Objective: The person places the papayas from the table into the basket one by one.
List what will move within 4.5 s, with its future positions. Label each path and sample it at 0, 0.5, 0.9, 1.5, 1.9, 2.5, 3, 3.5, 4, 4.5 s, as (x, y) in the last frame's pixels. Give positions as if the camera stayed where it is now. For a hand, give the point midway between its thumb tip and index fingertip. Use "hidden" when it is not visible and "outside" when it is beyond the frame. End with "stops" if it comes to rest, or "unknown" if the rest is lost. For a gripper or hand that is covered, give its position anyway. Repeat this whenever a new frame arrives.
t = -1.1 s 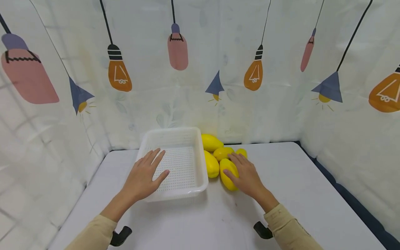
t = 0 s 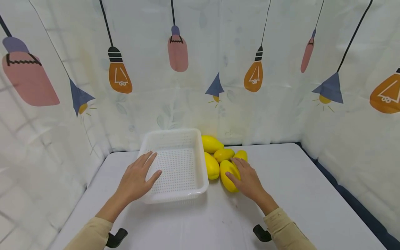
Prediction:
left hand: (150, 165) (146, 165) (144, 165) (141, 165) (140, 166) (136, 167) (132, 167) (126, 167) (126, 170) (127, 170)

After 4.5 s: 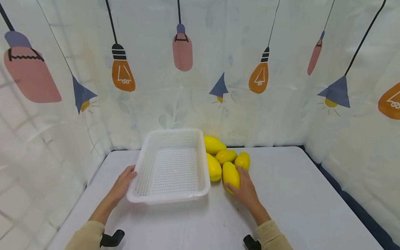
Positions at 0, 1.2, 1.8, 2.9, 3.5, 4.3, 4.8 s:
large yellow papaya: (231, 177) (233, 175) (232, 172) (227, 167) (226, 166) (224, 165) (218, 167)
right hand: (226, 176) (229, 173) (228, 171) (224, 166) (222, 165) (220, 163) (215, 165)

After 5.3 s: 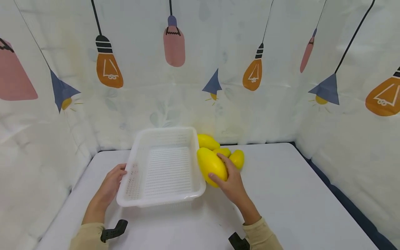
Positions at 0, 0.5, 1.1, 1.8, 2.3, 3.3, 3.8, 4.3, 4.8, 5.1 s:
large yellow papaya: (212, 167) (207, 167) (202, 168) (198, 168) (193, 165) (161, 152) stops
right hand: (207, 166) (202, 166) (197, 166) (193, 165) (189, 163) (187, 165) (194, 164) (199, 162) (203, 162) (203, 162)

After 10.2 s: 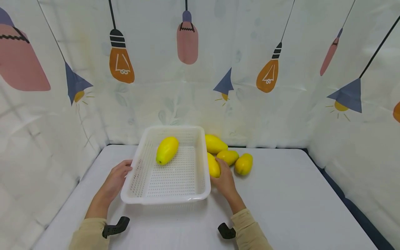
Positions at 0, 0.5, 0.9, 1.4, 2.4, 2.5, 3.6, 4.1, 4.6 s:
large yellow papaya: (212, 165) (213, 166) (212, 166) (213, 167) (215, 164) (216, 164) (217, 161) stops
right hand: (205, 168) (205, 168) (205, 169) (206, 169) (211, 167) (211, 166) (213, 164) stops

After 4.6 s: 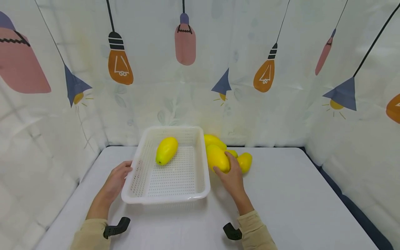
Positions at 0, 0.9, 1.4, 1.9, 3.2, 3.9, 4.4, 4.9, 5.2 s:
large yellow papaya: (217, 158) (217, 155) (216, 152) (214, 150) (208, 149) (206, 148) (205, 148) stops
right hand: (214, 161) (214, 157) (212, 154) (210, 153) (203, 150) unknown

